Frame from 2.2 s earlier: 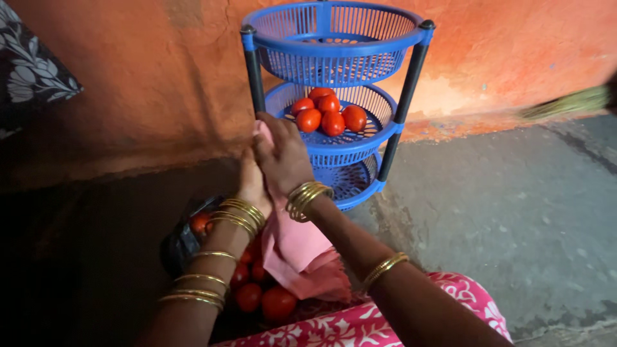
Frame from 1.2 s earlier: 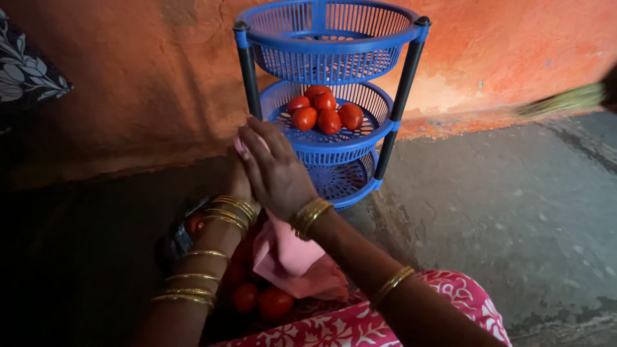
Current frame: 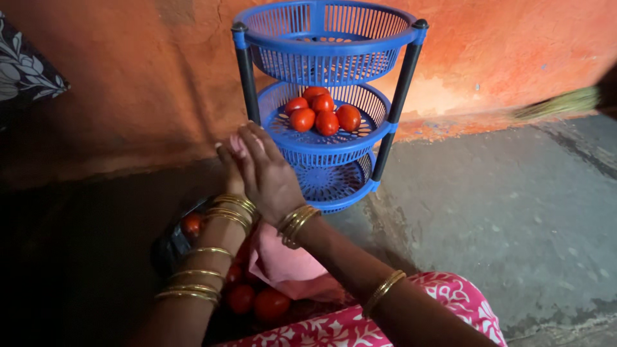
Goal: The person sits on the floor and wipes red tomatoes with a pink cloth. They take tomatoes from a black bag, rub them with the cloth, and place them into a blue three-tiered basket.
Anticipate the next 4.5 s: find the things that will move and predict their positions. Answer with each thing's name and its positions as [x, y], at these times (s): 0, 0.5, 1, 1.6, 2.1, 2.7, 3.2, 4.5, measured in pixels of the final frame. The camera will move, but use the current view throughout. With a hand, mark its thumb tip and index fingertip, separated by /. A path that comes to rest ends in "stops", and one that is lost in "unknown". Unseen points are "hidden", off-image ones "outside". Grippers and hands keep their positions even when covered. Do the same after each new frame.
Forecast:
pink cloth: [287, 256] [284, 258] [282, 259] [307, 227] [294, 254] [289, 248] [286, 247] [286, 256]
red tomato: hidden hidden [236, 151] [253, 162] [252, 173] [246, 166] hidden hidden
left hand: [226, 141]/[252, 132] [231, 142]/[254, 137] [231, 138]/[259, 135] [270, 172]/[259, 158] [257, 170]/[255, 157] [230, 151]/[248, 149] [242, 141]/[256, 145] [248, 162]/[251, 155]
right hand: [248, 150]/[244, 127] [247, 157]/[244, 132] [250, 159]/[251, 131] [306, 125]/[302, 123] [254, 174]/[247, 160] [255, 161]/[247, 152] [242, 158]/[232, 141] [235, 161]/[245, 165]

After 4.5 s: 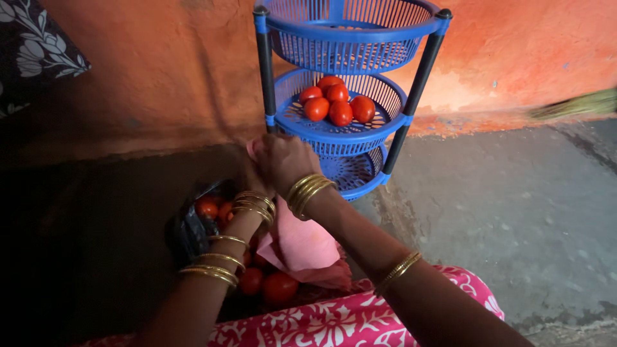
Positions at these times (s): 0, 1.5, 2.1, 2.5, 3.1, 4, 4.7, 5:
pink cloth: [301, 239] [306, 233] [305, 226] [316, 211] [307, 243] [303, 234] stops
left hand: [264, 147]/[267, 141] [260, 135]/[276, 143] [280, 148]/[278, 139] [261, 139]/[263, 140] [248, 125]/[273, 126] [251, 120]/[271, 118] [249, 127]/[273, 132] [247, 126]/[272, 130]
right hand: [255, 143]/[264, 148] [259, 141]/[258, 132] [283, 132]/[283, 134] [348, 121]/[343, 122] [265, 134]/[265, 120] [258, 137]/[254, 119] [265, 123]/[264, 121] [265, 125]/[263, 124]

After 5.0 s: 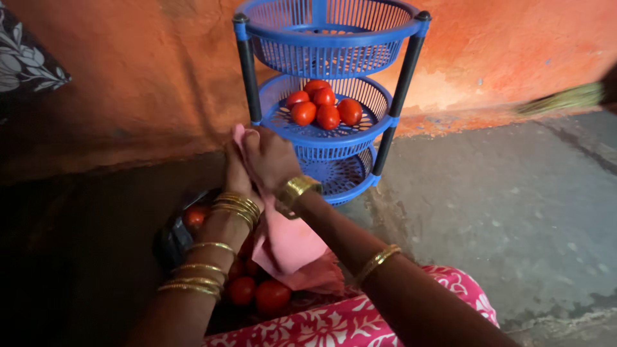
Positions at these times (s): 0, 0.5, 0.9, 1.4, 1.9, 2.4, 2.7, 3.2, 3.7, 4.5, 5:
pink cloth: [291, 239] [291, 231] [293, 243] [295, 235] [300, 233] [304, 235] [302, 240] [291, 245] [329, 218] [298, 242] [293, 260]
red tomato: hidden [252, 151] [258, 150] [265, 150] [273, 149] [260, 155] [256, 165] [252, 164] [248, 162] hidden hidden
left hand: [231, 134]/[257, 137] [241, 142]/[268, 145] [232, 133]/[264, 130] [246, 139]/[266, 136] [259, 141]/[275, 141] [270, 153]/[256, 138] [238, 145]/[256, 140] [246, 133]/[269, 134] [218, 139]/[256, 150] [252, 164]/[260, 157] [235, 157]/[252, 153]
right hand: [246, 134]/[245, 132] [267, 126]/[265, 127] [257, 136]/[257, 128] [256, 135]/[255, 133] [297, 135]/[288, 146] [282, 157]/[293, 153] [273, 134]/[275, 129] [261, 142]/[259, 127] [337, 113]/[349, 112] [240, 153]/[243, 152] [243, 158]/[246, 150]

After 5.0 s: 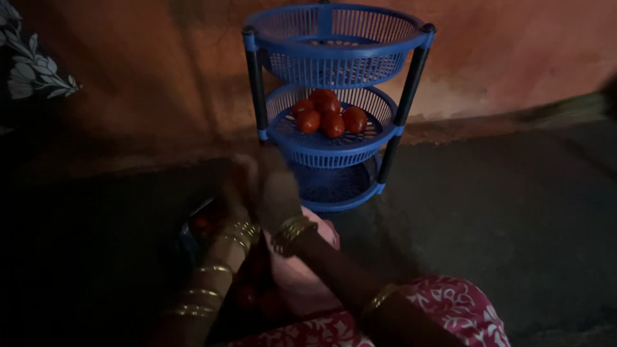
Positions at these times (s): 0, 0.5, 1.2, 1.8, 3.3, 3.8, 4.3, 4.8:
pink cloth: [299, 270] [292, 260] [297, 272] [293, 243] [305, 259] [302, 265] [304, 269] [307, 257]
red tomato: hidden [250, 192] hidden hidden hidden hidden hidden [263, 159]
left hand: [241, 166]/[258, 162] [238, 169]/[258, 171] [239, 164]/[257, 168] [236, 157]/[252, 159] [249, 142]/[271, 133] [239, 148]/[265, 136] [232, 151]/[261, 135] [247, 151]/[280, 145]
right hand: [251, 168]/[253, 160] [254, 165]/[253, 168] [244, 163]/[245, 161] [248, 153]/[256, 149] [272, 146]/[271, 127] [261, 158]/[261, 132] [260, 167]/[260, 136] [275, 145]/[268, 133]

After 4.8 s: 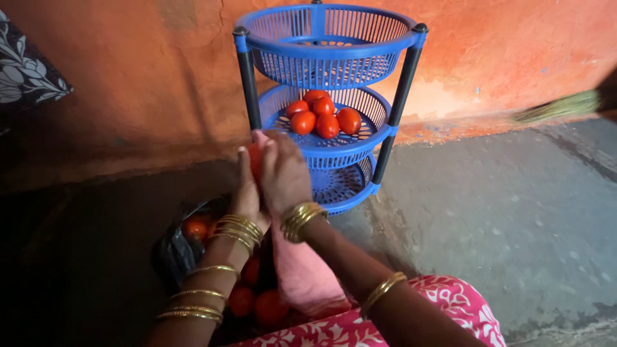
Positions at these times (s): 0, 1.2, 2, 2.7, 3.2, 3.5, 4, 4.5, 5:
pink cloth: [299, 258] [299, 258] [290, 248] [302, 256] [302, 266] [301, 266] [298, 275] [295, 251] [292, 259]
red tomato: [255, 160] [257, 152] [249, 178] [265, 163] [260, 160] [256, 159] [251, 156] [242, 155] [247, 176]
left hand: [238, 152]/[272, 146] [237, 140]/[270, 134] [234, 157]/[263, 145] [248, 155]/[283, 150] [248, 155]/[278, 150] [235, 151]/[271, 140] [226, 151]/[276, 146] [248, 155]/[236, 139] [229, 156]/[246, 153]
right hand: [266, 145]/[259, 133] [262, 137]/[262, 125] [255, 166]/[260, 150] [275, 141]/[271, 141] [265, 159]/[257, 139] [263, 164]/[257, 135] [267, 162]/[270, 150] [277, 152]/[276, 159] [250, 154]/[245, 147]

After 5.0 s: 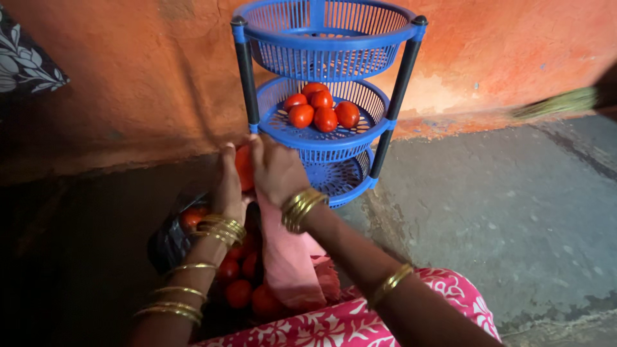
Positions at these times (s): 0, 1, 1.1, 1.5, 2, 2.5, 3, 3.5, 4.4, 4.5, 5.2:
pink cloth: [289, 249] [287, 247] [289, 246] [283, 237] [288, 242] [299, 221] [291, 244] [291, 248] [292, 250] stops
red tomato: [245, 167] [235, 160] [234, 160] [231, 158] [248, 136] [249, 146] [246, 164] [245, 159] [243, 151] [241, 153] hidden
left hand: [226, 146]/[243, 144] [230, 151]/[250, 146] [226, 157]/[249, 152] [215, 159]/[239, 151] [218, 145]/[248, 138] [231, 128]/[253, 136] [232, 139]/[257, 133] [239, 141]/[263, 137] [236, 133]/[252, 129] [234, 136]/[248, 129] [235, 135]/[250, 138]
right hand: [248, 143]/[242, 137] [241, 148]/[244, 126] [241, 145]/[248, 130] [234, 150]/[241, 138] [248, 169]/[229, 147] [297, 115]/[291, 107] [257, 164]/[239, 129] [259, 168]/[248, 130] [256, 154]/[259, 123] [248, 161]/[255, 125] [252, 157]/[248, 125]

